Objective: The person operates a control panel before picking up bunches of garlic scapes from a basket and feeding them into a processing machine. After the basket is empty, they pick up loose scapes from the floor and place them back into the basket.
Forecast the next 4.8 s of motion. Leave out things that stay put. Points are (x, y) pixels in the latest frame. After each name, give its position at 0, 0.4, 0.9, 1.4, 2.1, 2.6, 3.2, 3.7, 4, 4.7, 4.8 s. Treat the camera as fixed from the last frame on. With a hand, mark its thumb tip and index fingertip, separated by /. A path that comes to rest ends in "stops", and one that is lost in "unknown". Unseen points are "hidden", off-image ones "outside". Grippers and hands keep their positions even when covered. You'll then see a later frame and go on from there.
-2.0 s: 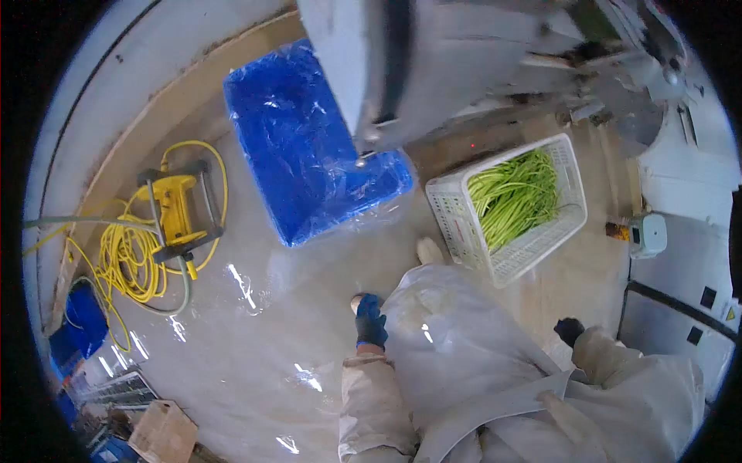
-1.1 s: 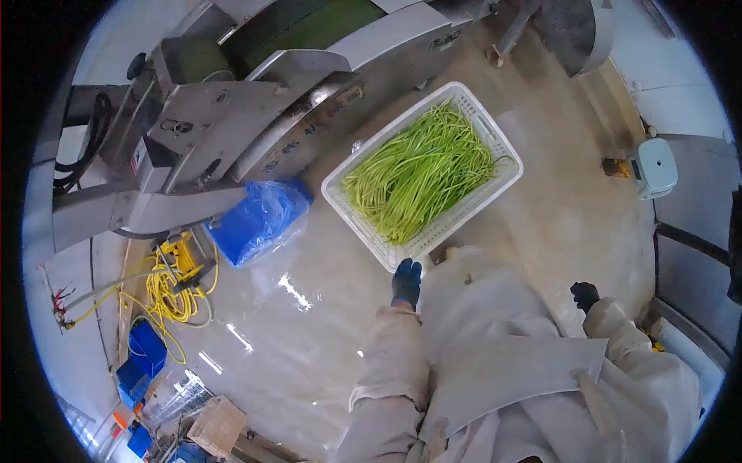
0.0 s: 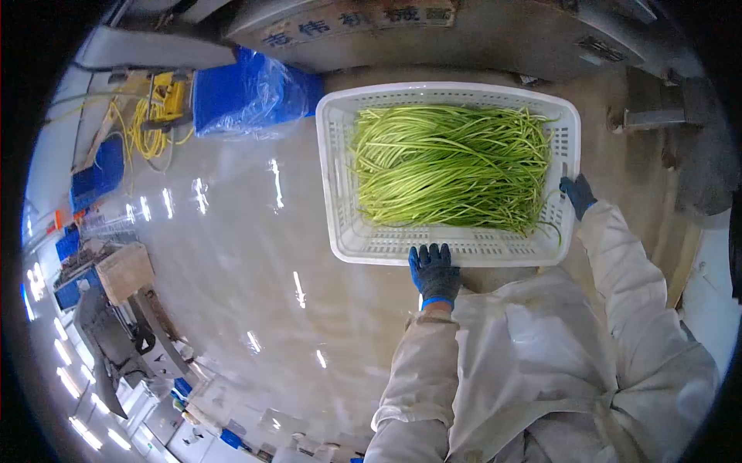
white plastic basket: (448, 174) (424, 218) (400, 213) stops
left hand: (453, 266)/(445, 246) (425, 310)/(420, 289) (473, 354)/(456, 340) (548, 346)/(533, 333) unknown
right hand: (559, 179)/(563, 176) (527, 229)/(535, 220) (592, 238)/(588, 207) unknown

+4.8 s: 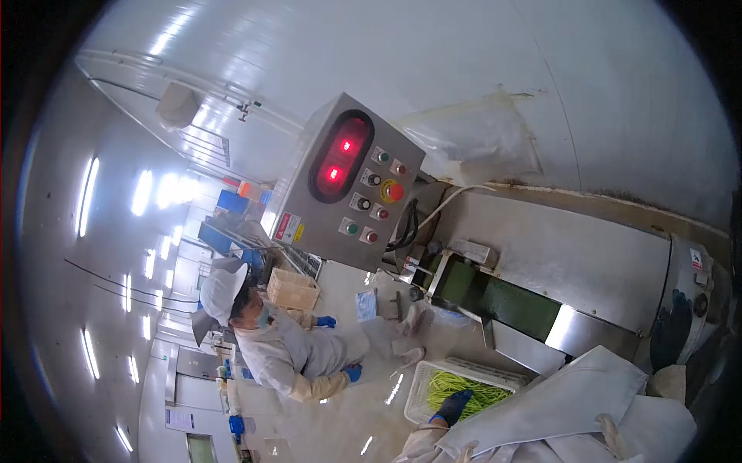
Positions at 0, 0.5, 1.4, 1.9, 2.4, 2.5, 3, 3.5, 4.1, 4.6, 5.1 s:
right hand: (668, 315)/(677, 293) (660, 316)/(673, 301) (659, 315)/(672, 299) (657, 317)/(675, 297) (668, 313)/(676, 294) (661, 304)/(669, 284) (485, 209)/(484, 193) (415, 170)/(418, 168) (393, 178)/(395, 170) (373, 188)/(385, 178) (370, 182)/(383, 182)

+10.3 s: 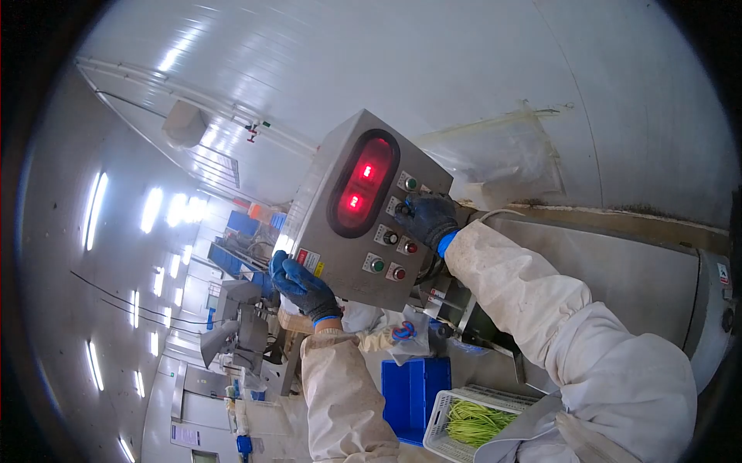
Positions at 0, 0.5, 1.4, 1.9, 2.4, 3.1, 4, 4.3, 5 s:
right hand: (398, 214)/(412, 213) (400, 212)/(413, 212) (400, 214)/(411, 213) (400, 216)/(410, 212) (400, 214)/(410, 211) (404, 211)/(418, 202) (384, 250)/(397, 236) stops

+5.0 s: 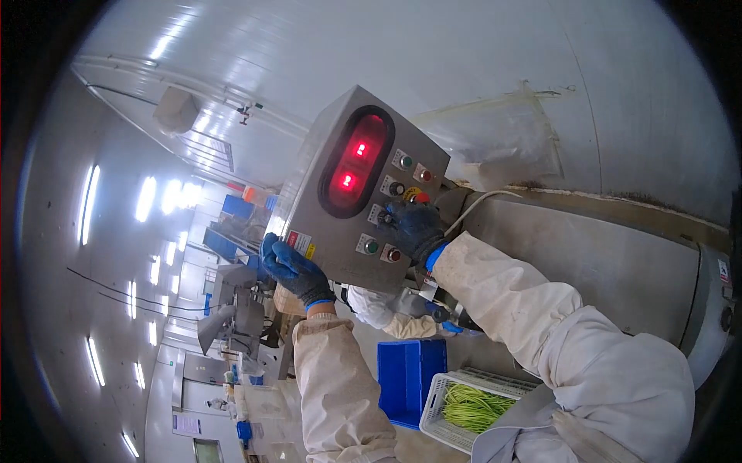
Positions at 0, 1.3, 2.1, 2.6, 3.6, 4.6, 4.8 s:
white plastic basket: (477, 409) (477, 409) (477, 409) (481, 419) (514, 409) stops
bunch of garlic scapes: hidden hidden hidden hidden (488, 426) outside outside
left hand: (278, 245)/(271, 238) (394, 408)/(389, 401) outside (523, 457)/(509, 454) (480, 428)/(486, 421) outside outside
right hand: (381, 227)/(393, 215) (545, 386)/(551, 381) (520, 455)/(522, 443) (523, 437)/(517, 423) (482, 428)/(486, 421) outside outside

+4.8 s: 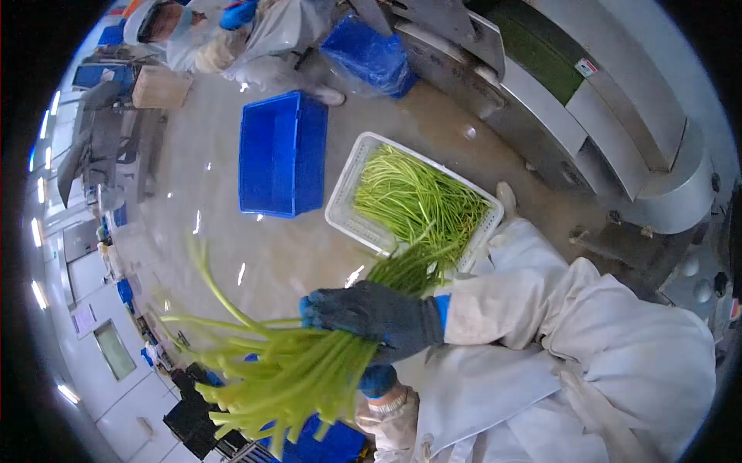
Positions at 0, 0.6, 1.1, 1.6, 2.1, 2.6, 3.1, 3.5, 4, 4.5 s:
bunch of garlic scapes: (342, 338) (324, 341) (314, 355) (436, 353) (628, 20) (584, 62) (569, 72) (560, 58) (567, 56) (563, 61)
left hand: (337, 385)/(321, 333) (317, 392)/(302, 340) (305, 399)/(288, 343) (380, 384)/(380, 233) (630, 9)/(623, 6) (567, 57)/(573, 56) (557, 66)/(570, 59) (557, 55)/(562, 56) (529, 15)/(517, 18) (552, 58)/(549, 56)
right hand: (352, 363)/(318, 318) (339, 380)/(297, 336) (336, 399)/(290, 351) unknown

